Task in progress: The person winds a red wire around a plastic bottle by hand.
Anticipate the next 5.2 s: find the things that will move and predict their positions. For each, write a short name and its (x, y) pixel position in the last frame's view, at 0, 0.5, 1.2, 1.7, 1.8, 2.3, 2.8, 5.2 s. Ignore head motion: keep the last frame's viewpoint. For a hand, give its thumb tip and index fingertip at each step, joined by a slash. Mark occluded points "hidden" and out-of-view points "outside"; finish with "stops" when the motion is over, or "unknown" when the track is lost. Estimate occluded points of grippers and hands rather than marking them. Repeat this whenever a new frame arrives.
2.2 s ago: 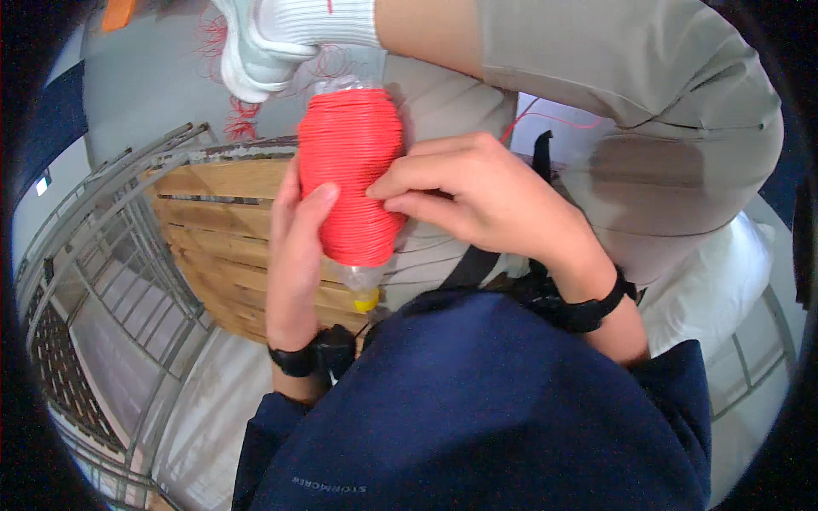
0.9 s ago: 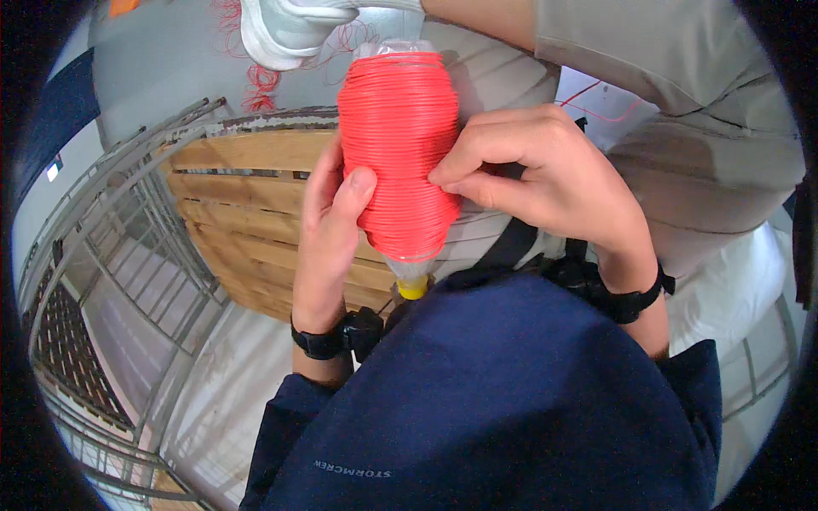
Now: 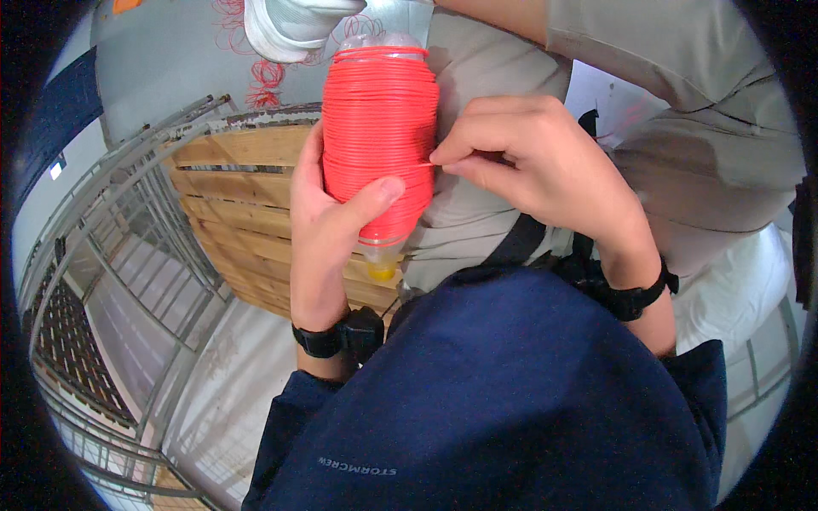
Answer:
plastic bottle wound with red wire: (380, 144) (398, 145) (381, 134) (373, 145) (390, 148) (395, 138) (388, 135) (378, 137)
loose strand of red wire: (433, 165) (438, 167) (435, 146) (423, 164) (441, 177) (442, 158) (438, 152) (427, 147)
left hand: (402, 173)/(359, 114) (393, 183)/(366, 114) (402, 164)/(355, 109) (381, 186)/(348, 121) (380, 207)/(368, 126) (373, 164)/(371, 109) (359, 136)/(352, 103) (370, 134)/(356, 103)
right hand: (462, 170)/(461, 157) (470, 172)/(464, 158) (463, 152)/(473, 139) (457, 174)/(452, 156) (473, 178)/(455, 165) (470, 166)/(469, 152) (468, 159)/(462, 144) (457, 153)/(437, 138)

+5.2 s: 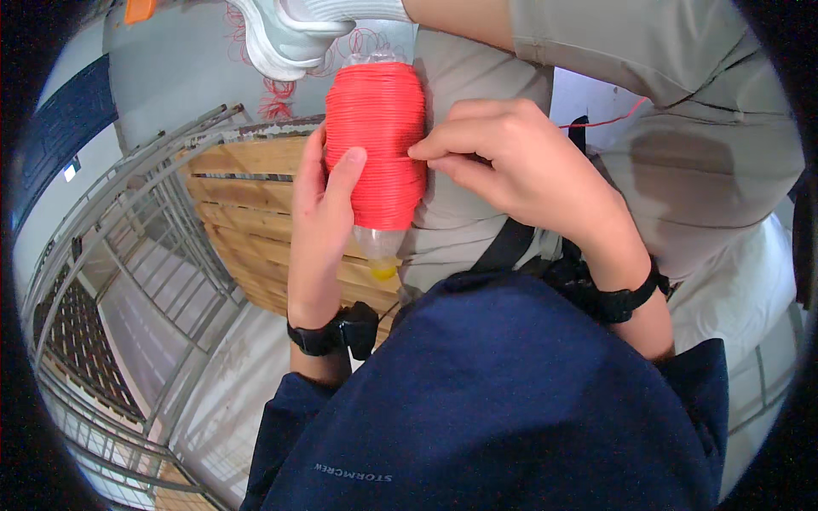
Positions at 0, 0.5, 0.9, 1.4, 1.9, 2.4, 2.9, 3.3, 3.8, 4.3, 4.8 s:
plastic bottle wound with red wire: (376, 149) (390, 158) (381, 153) (377, 153) (380, 149) (375, 163) (389, 155) (383, 153) (377, 146) (390, 167) (383, 161)
loose strand of red wire: (417, 158) (432, 168) (419, 164) (415, 161) (414, 157) (408, 179) (417, 176) (427, 166) (424, 157) (427, 176) (424, 177)
left hand: (367, 147)/(356, 118) (348, 166)/(367, 128) (333, 147)/(352, 121) (342, 150)/(354, 127) (391, 175)/(363, 120) (374, 200)/(356, 142) (380, 184)/(351, 120) (352, 152)/(355, 121) (366, 146)/(360, 121) (349, 169)/(377, 141) (343, 161)/(355, 130)
right hand: (446, 163)/(425, 150) (461, 179)/(443, 163) (447, 169)/(430, 158) (443, 165)/(428, 154) (445, 162)/(435, 152) (441, 178)/(422, 166) (447, 185)/(438, 172) (453, 166)/(440, 155) (445, 162)/(442, 150) (449, 182)/(446, 167) (447, 184)/(428, 170)

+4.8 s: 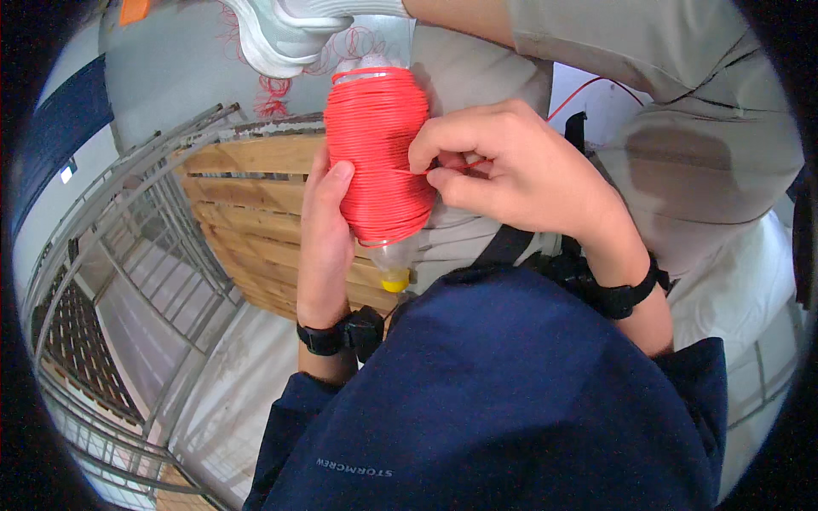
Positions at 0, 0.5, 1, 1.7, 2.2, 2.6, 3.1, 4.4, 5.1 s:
loose strand of red wire: (422, 172) (415, 172) (405, 173) (401, 171) (399, 166) (419, 190) (414, 183) (421, 204) (423, 198)
left hand: (339, 157)/(351, 126) (348, 163)/(353, 126) (347, 156)/(346, 114) (328, 147)/(346, 113) (389, 179)/(346, 113) (405, 204)/(356, 120) (369, 180)/(353, 119) (387, 203)/(347, 155) (384, 194)/(367, 179)
right hand: (445, 180)/(426, 166) (440, 178)/(415, 163) (433, 176)/(419, 166) (428, 169)/(414, 160) (428, 168)/(409, 155) (451, 184)/(432, 176) (443, 189)/(433, 177) (470, 212)/(459, 205) (467, 211)/(452, 198)

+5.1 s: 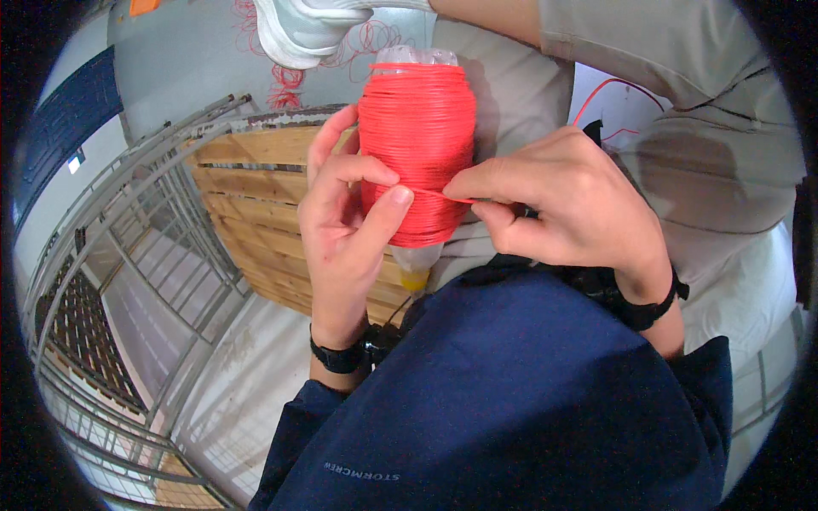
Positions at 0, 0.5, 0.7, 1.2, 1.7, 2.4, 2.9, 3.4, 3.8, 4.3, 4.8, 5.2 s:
plastic bottle wound with red wire: (417, 156) (415, 158) (411, 156) (406, 153) (396, 160) (412, 154) (407, 151) (400, 150) (396, 148) (413, 162) (405, 155) (398, 153)
loose strand of red wire: (447, 195) (452, 186) (443, 184) (439, 172) (439, 182) (443, 176) (451, 165) (442, 167) (434, 163) (457, 180) (448, 169) (447, 157)
left hand: (406, 190)/(390, 174) (391, 174)/(358, 112) (392, 167)/(357, 109) (385, 156)/(356, 106) (406, 180)/(358, 114) (385, 158)/(369, 109) (377, 152)/(379, 105) (392, 146)/(371, 106) (409, 154)/(376, 106) (400, 181)/(388, 125) (382, 153)/(379, 115) (376, 147)/(373, 115)
right hand: (491, 210)/(476, 197) (487, 195)/(470, 181) (479, 194)/(462, 180) (470, 180)/(459, 165) (466, 189)/(474, 177) (474, 187)/(471, 170) (475, 168)/(471, 154) (475, 165)/(459, 159) (475, 163)/(456, 156) (489, 187)/(479, 172) (475, 168)/(466, 159) (476, 157)/(465, 147)

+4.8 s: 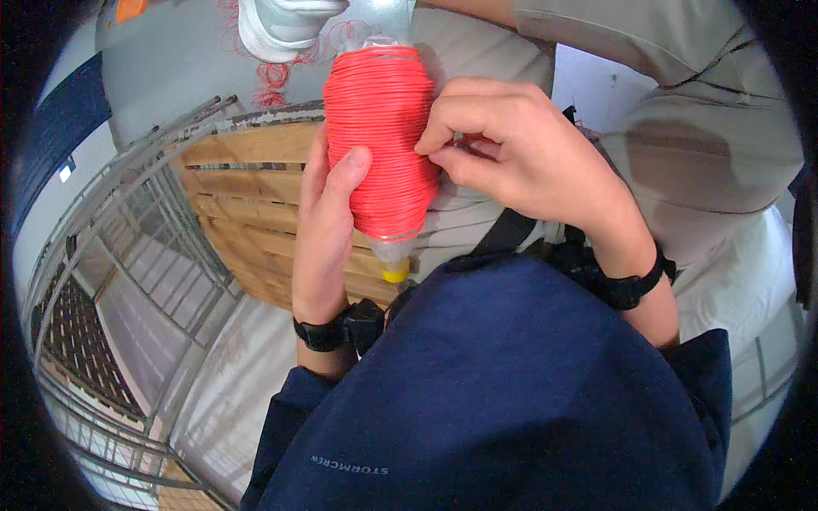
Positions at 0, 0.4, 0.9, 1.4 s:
loose strand of red wire: (423, 155) (422, 143) (413, 140) (442, 145)
left hand: (357, 142)/(356, 106) (352, 137)/(351, 107) (359, 138)/(352, 110) (355, 146)/(377, 108)
right hand: (451, 153)/(440, 143) (452, 141)/(441, 132) (439, 151)/(444, 136) (467, 145)/(450, 141)

